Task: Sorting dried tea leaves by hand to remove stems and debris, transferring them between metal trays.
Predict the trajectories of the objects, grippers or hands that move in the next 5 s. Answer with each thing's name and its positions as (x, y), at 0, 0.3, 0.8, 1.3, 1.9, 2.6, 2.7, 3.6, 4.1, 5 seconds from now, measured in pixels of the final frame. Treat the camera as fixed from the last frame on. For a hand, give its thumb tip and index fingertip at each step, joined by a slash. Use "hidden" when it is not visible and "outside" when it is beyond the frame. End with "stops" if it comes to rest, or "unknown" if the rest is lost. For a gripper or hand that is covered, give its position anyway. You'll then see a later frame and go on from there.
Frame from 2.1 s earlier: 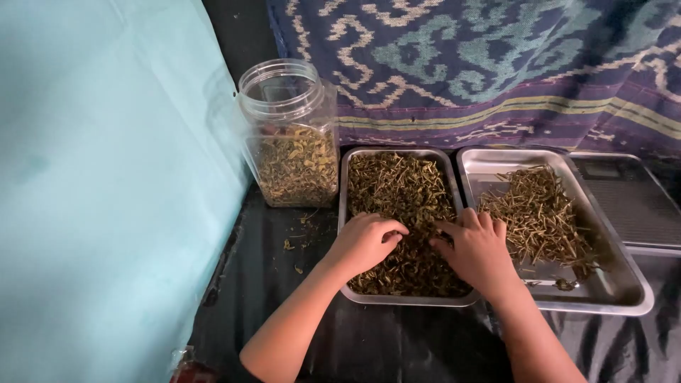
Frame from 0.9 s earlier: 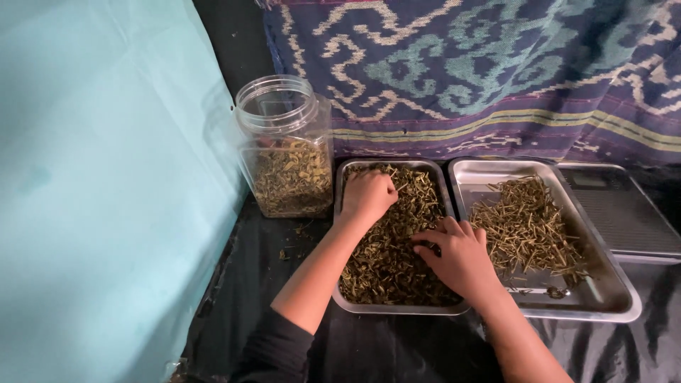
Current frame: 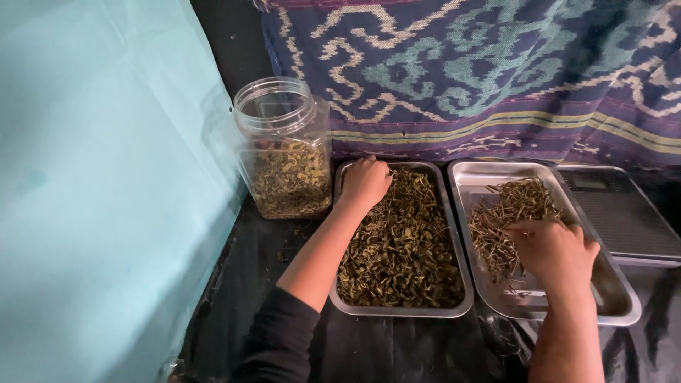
dried tea stem: hidden hidden (426, 226) (474, 218) hidden hidden hidden hidden hidden hidden
left hand: (391, 178)/(381, 188) (389, 178)/(386, 183) (419, 231)/(423, 229) (417, 236)/(419, 224) (398, 228)/(401, 221) (399, 230)/(399, 220) (395, 228)/(396, 218) (392, 232)/(394, 231) (417, 241)/(414, 235) (394, 217)/(404, 209)
right hand: (514, 232)/(506, 229) (511, 227)/(513, 199) (438, 236)/(434, 215) (486, 216)/(486, 217) (438, 256)/(436, 248) (482, 216)/(488, 205) (496, 211)/(510, 187) (440, 234)/(442, 233) (420, 249)/(420, 242) (533, 228)/(533, 202)

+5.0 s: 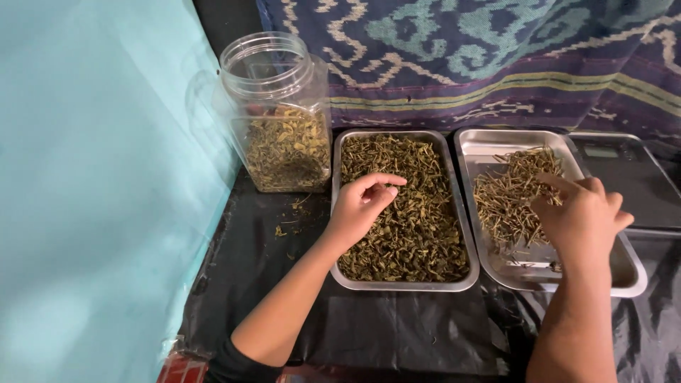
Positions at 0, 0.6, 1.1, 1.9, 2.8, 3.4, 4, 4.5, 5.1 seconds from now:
dried tea stem: hidden hidden hidden hidden hidden hidden hidden (404, 231) (477, 190)
left hand: (395, 191)/(406, 183) (385, 194)/(395, 186) (380, 237)/(388, 240) (379, 258)/(381, 260) (377, 253)/(378, 254) (384, 256)/(394, 257) (379, 241)/(379, 242) (385, 247)/(390, 250) (391, 247)/(390, 257)
right hand: (540, 202)/(541, 174) (416, 234)/(419, 221) (400, 266)/(408, 255) (403, 266)/(409, 261) (411, 240)/(408, 243) (533, 192)/(543, 169) (407, 269)/(407, 262) (418, 238)/(411, 231) (477, 192)/(483, 197)

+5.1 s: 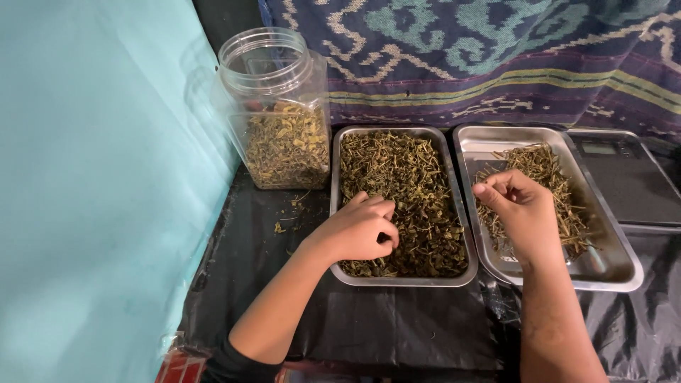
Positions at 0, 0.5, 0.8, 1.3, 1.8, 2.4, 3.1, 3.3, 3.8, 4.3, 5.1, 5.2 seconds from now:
left hand: (390, 243)/(389, 252) (387, 250)/(392, 251) (399, 246)/(396, 242) (411, 231)/(398, 227) (378, 192)/(383, 188) (384, 199)/(390, 199) (379, 194)/(385, 196) (381, 194)/(385, 196) (372, 198)/(378, 200) (373, 228)/(369, 228) (369, 229)/(380, 224) (370, 224)/(382, 217)
right hand: (476, 187)/(482, 193) (483, 186)/(476, 183) (482, 188)/(490, 170) (419, 235)/(426, 231) (491, 205)/(497, 182) (429, 214)/(433, 210) (415, 229)/(417, 217) (411, 232)/(415, 220) (425, 209)/(428, 204) (414, 216)/(415, 202) (419, 253)/(430, 245) (421, 252)/(430, 243)

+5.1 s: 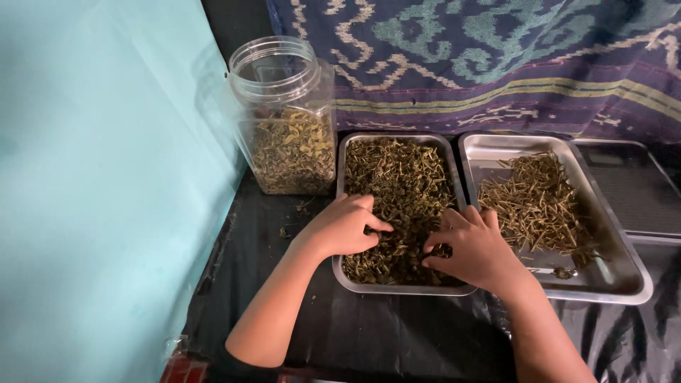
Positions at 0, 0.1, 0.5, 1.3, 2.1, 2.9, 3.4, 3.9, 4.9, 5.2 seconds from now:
left hand: (374, 236)/(385, 232) (374, 231)/(386, 224) (393, 258)/(399, 246) (388, 208)/(385, 207) (393, 230)/(396, 232) (400, 234)/(402, 230) (408, 236)/(399, 230) (371, 231)/(367, 234) (380, 232)/(383, 230) (385, 235)/(389, 233)
right hand: (424, 262)/(434, 253) (425, 260)/(434, 251) (425, 227)/(430, 225) (424, 239)/(422, 231) (439, 234)/(443, 230) (521, 195)/(520, 188) (419, 232)/(422, 229) (527, 203)/(533, 202) (416, 227)/(415, 197) (417, 225)/(415, 196)

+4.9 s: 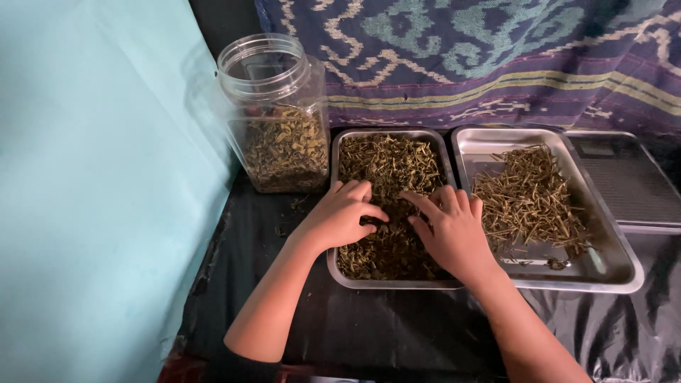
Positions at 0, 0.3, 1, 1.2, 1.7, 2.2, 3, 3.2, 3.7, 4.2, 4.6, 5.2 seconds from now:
dried tea stem: hidden hidden (394, 226) (398, 226) (415, 216) (508, 186) hidden hidden hidden hidden hidden hidden
left hand: (375, 227)/(377, 225) (379, 230)/(384, 228) (390, 228)/(383, 228) (393, 227)/(388, 225) (377, 216)/(386, 217) (374, 239)/(381, 237) (367, 227)/(379, 226) (373, 233)/(378, 226) (375, 232)/(377, 229) (396, 230)/(381, 228) (400, 230)/(387, 227) (403, 227)/(391, 222)
right hand: (410, 221)/(408, 192) (411, 219)/(408, 191) (400, 231)/(406, 222) (402, 228)/(404, 223) (419, 218)/(419, 211) (519, 196)/(516, 181) (493, 197)/(497, 164) (494, 199)/(496, 164) (488, 198)/(493, 165) (432, 217)/(430, 203) (407, 230)/(407, 222) (413, 227)/(412, 224)

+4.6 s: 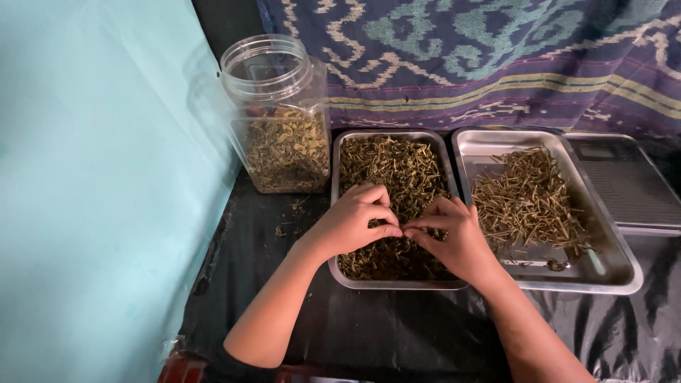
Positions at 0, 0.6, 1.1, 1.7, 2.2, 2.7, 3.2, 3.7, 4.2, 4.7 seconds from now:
dried tea stem: hidden hidden hidden hidden hidden hidden hidden (396, 234) (407, 223) (476, 200)
left hand: (401, 232)/(388, 229) (404, 229)/(392, 223) (367, 233)/(367, 230) (374, 239)/(371, 235) (393, 216)/(385, 212) (381, 234)/(373, 234) (389, 237)/(383, 234) (389, 232)/(392, 232) (398, 225)/(399, 225) (387, 231)/(387, 231)
right hand: (408, 232)/(409, 224) (414, 228)/(413, 226) (524, 205)/(538, 190) (493, 202)/(499, 188) (454, 212)/(456, 198) (455, 212)/(456, 196) (456, 211)/(457, 194) (442, 213)/(439, 198) (417, 229)/(417, 217) (487, 202)/(490, 196)

